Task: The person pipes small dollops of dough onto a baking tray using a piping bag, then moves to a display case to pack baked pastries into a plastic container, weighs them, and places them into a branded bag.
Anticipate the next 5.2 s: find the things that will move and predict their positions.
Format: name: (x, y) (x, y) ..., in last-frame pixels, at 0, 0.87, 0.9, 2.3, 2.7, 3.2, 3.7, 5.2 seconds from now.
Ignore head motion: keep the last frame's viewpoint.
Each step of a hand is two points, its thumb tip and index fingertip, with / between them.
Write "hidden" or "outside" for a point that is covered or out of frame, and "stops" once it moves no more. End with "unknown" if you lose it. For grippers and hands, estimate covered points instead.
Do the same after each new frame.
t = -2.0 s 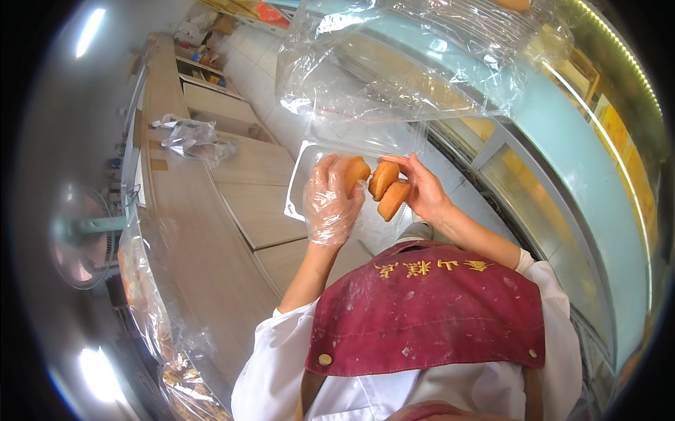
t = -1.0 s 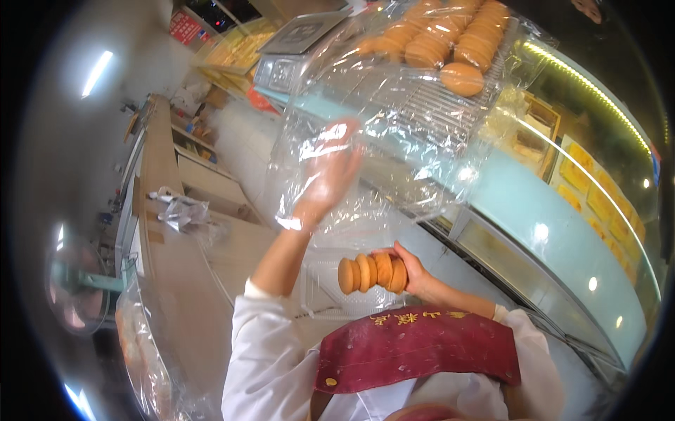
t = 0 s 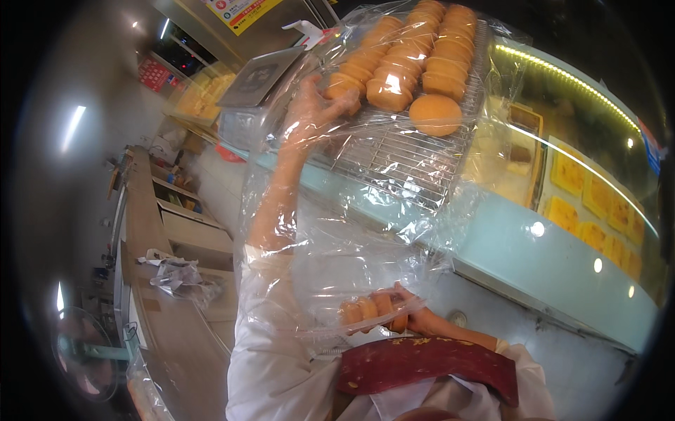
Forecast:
clear plastic clamshell container: (364, 321) (363, 320) (363, 320) (373, 320) (359, 319) (349, 320) (362, 326) (356, 306)
small stack of round golden pastries: (359, 312) (364, 303) (362, 302) (369, 305) (361, 304) (351, 303) (362, 313) (354, 294)
small stack of round golden pastries: (346, 88) (307, 309) (309, 313) hidden (307, 308) (319, 317) (330, 323) (323, 293)
round golden pastry: (435, 115) (435, 115) (435, 115) hidden (363, 318) (387, 342) (390, 337) (373, 323)
left hand: (355, 100)/(320, 74) (322, 307)/(300, 274) (327, 313)/(303, 283) (459, 117)/(445, 65) (373, 326)/(356, 280) (374, 352)/(390, 337) (336, 222)/(336, 201) (331, 308)/(316, 297)
right hand: (395, 281)/(373, 294) (405, 275)/(385, 282) (403, 275)/(384, 282) (393, 276)/(369, 287) (391, 269)/(367, 281) (389, 269)/(365, 282) (397, 278)/(374, 291) (396, 268)/(373, 275)

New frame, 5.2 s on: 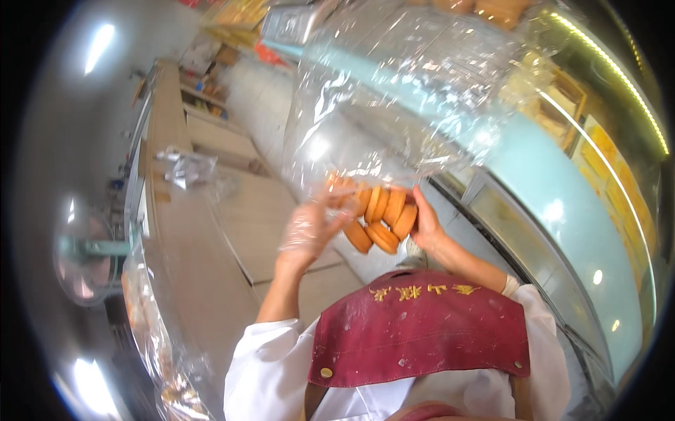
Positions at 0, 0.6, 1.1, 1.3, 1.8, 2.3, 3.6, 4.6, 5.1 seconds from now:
clear plastic clamshell container: (369, 216) (383, 230) (371, 212) (369, 213) (380, 227) (380, 225) (382, 229) (408, 268) (456, 310)
small stack of round golden pastries: (370, 202) (390, 220) (380, 196) (374, 198) (387, 215) (387, 212) hidden hidden hidden
small stack of round golden pastries: (342, 189) (359, 203) (351, 182) (346, 185) (359, 205) (359, 197) (359, 210) hidden hidden
round golden pastry: (383, 237) (400, 254) (391, 232) (384, 234) (395, 248) (392, 249) hidden (427, 300) (447, 342)
round golden pastry: (358, 236) (374, 249) (365, 227) (359, 229) (373, 244) (368, 241) hidden (398, 296) (435, 320)
round golden pastry: hidden outside (304, 191) (325, 206) (349, 231) (346, 229) hidden (370, 291) (431, 285)
round golden pastry: hidden hidden hidden hidden hidden hidden hidden (425, 271) (477, 329)
round golden pastry: hidden hidden hidden hidden hidden hidden (383, 14) (374, 265) (461, 286)
left hand: (346, 204)/(334, 191) (401, 9)/outside (308, 184)/(293, 174) (331, 204)/(317, 203) (387, 73)/(373, 48) (395, 26)/outside (382, 31)/(373, 14) (332, 237)/(363, 229) (402, 261)/(449, 271)
right hand: (417, 185)/(393, 188) (437, 207)/(410, 208) (430, 186)/(404, 187) (424, 191)/(400, 191) (431, 204)/(408, 204) (434, 206)/(410, 204) (430, 204)/(410, 208) (472, 243)/(440, 243) (505, 339)/(494, 314)

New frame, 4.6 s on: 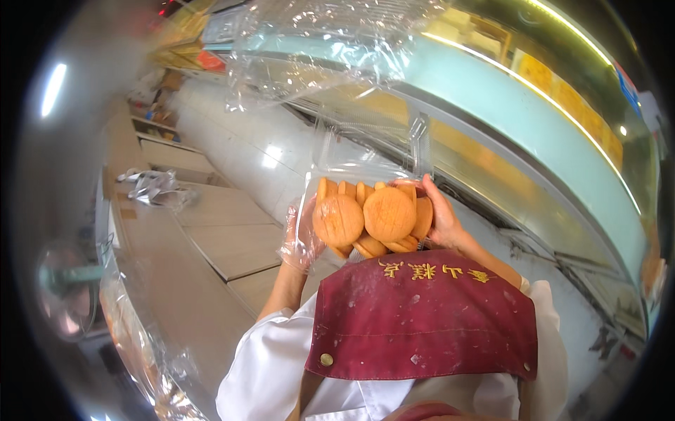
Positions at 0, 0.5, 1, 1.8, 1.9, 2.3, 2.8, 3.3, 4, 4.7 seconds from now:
clear plastic clamshell container: (371, 216) (434, 247) (519, 291) (537, 295) (538, 292) (544, 276) (544, 246) (551, 285) (520, 255) (522, 232)
round golden pastry: (401, 243) (436, 287) (488, 315) (508, 306) (508, 302) (513, 301) (517, 283) (519, 310) (492, 274) (491, 256)
round golden pastry: (369, 246) (417, 267) (500, 284) (522, 277) (522, 274) (522, 268) (520, 247) (533, 278) (495, 242) (501, 220)
round golden pastry: (340, 247) (402, 233) (516, 248) (539, 248) (539, 244) (536, 227) (530, 203) (553, 241) (534, 211) (516, 186)
round golden pastry: (389, 214) (461, 265) (529, 316) (547, 314) (548, 311) (554, 300) (560, 276) (558, 317) (532, 268) (532, 257)
round golden pastry: (337, 220) (432, 225) (549, 260) (568, 261) (568, 257) (571, 244) (566, 213) (582, 262) (548, 229) (528, 161)
left hand: (291, 203)/(319, 192) (363, 206)/(415, 212) (501, 221)/(532, 255) (538, 219)/(556, 253) (536, 215)/(555, 251) (525, 207)/(551, 227) (308, 28)/(309, 24) (388, 121)/(388, 128) (538, 243)/(573, 222) (537, 171)/(538, 143)
right hand: (428, 174)/(396, 183) (496, 264)/(475, 244) (535, 347)/(536, 312) (526, 374)/(567, 338) (529, 373)/(568, 331) (561, 323)/(558, 287) (575, 286)/(567, 243) (569, 335)/(574, 283) (545, 302)/(541, 268) (540, 296)/(541, 261)

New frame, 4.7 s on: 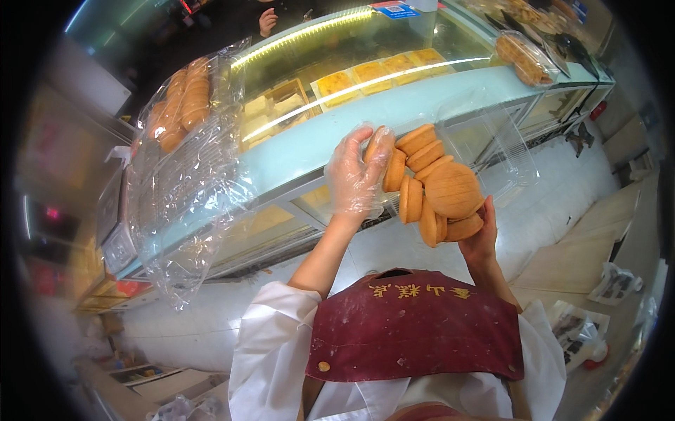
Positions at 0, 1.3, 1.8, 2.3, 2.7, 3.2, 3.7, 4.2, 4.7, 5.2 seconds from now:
clear plastic clamshell container: (430, 186) (401, 127) (394, 127) (389, 134) (384, 135) (385, 133) (391, 136) (449, 119) (467, 110) (401, 106)
round golden pastry: (431, 224) hidden (398, 154) (399, 161) (393, 163) (387, 162) (392, 166) (395, 152) (399, 138) (402, 123)
round golden pastry: (410, 199) hidden (378, 137) (374, 145) (370, 148) (364, 146) (368, 151) (372, 137) (376, 123) (381, 109)
round golden pastry: (393, 169) hidden (364, 116) (357, 125) (353, 126) (352, 125) hidden hidden hidden hidden
round golden pastry: (452, 189) (412, 120) (239, 244) (166, 168) stops
round golden pastry: (376, 151) (352, 97) (352, 101) (341, 112) (338, 112) (364, 106) (388, 101) (408, 98) (426, 76) (354, 83)
left hand: (386, 148)/(369, 132) (417, 137)/(407, 95) (257, 247)/(231, 225) (179, 163)/(159, 154) (291, 244)/(287, 239) (342, 100)/(339, 91) (360, 111)/(347, 101) (331, 115)/(350, 106) (404, 124)/(419, 119) (359, 105)/(385, 94)
right hand: (490, 196)/(463, 182) (448, 138)/(424, 128) (453, 136)/(432, 130) (450, 133)/(427, 130) (447, 136)/(421, 130) (445, 137)/(421, 128) (448, 136)/(422, 127) (483, 121)/(469, 115) (501, 123)/(485, 113) (465, 109)/(453, 102)

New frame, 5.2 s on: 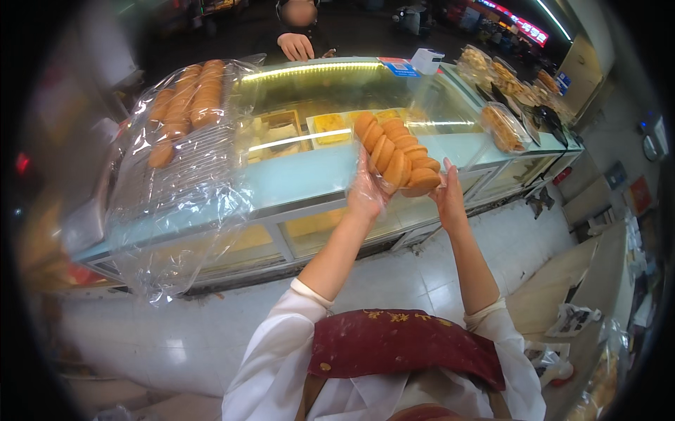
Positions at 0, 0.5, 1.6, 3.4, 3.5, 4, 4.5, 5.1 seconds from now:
clear plastic clamshell container: (398, 155) (367, 127) (365, 159) (365, 159) (365, 159) (364, 157) (369, 160) (364, 155)
round golden pastry: (397, 169) hidden hidden (376, 181) (376, 181) (376, 181) (376, 181) hidden
round golden pastry: (382, 154) hidden hidden (355, 169) (355, 169) (355, 169) (355, 169) hidden
round golden pastry: (365, 126) hidden hidden (331, 139) (331, 139) (331, 139) (331, 139) hidden
left hand: (360, 146)/(383, 142) (319, 116)/(343, 117) (258, 157)/(257, 151) (326, 180)/(321, 175) (322, 190)/(317, 180) (318, 144)/(313, 138) (327, 151)/(319, 138) (325, 161)/(322, 138)
right hand: (450, 166)/(438, 159) (397, 149)/(404, 142) (373, 179)/(377, 159) (434, 164)/(427, 170) (428, 157)/(429, 166) (425, 154)/(433, 143) (407, 192)/(434, 142) (376, 218)/(378, 177)

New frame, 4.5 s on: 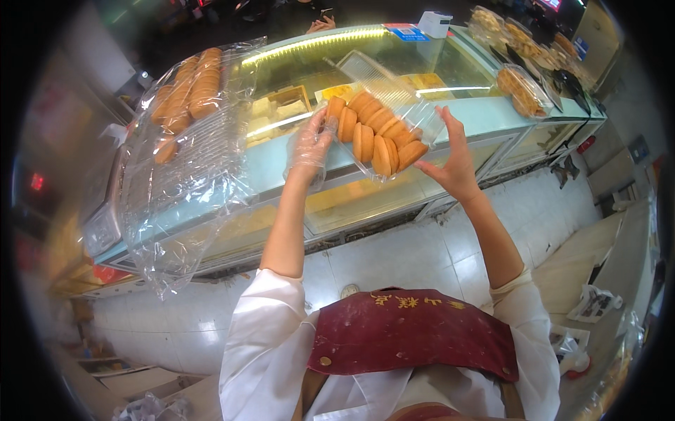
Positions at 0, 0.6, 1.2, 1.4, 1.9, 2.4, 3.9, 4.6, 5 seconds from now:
clear plastic clamshell container: (376, 132) (370, 126) (373, 129) (377, 129) (400, 135) (510, 171) (84, 194) (93, 177) (93, 177)
left hand: (333, 125)/(325, 112) (333, 135)/(327, 112) (320, 117)/(318, 126) (319, 121)/(318, 132) (340, 135)/(338, 148) (467, 170)/(467, 167) (76, 219)/(80, 222) (82, 254)/(88, 252) (87, 259)/(92, 261)
right hand: (419, 163)/(445, 108) (388, 192)/(386, 149) (416, 172)/(421, 141) (422, 176)/(419, 177) (441, 174)/(435, 183) (537, 219)/(531, 218) (185, 285)/(187, 289) (123, 253)/(120, 249) (122, 251)/(119, 247)

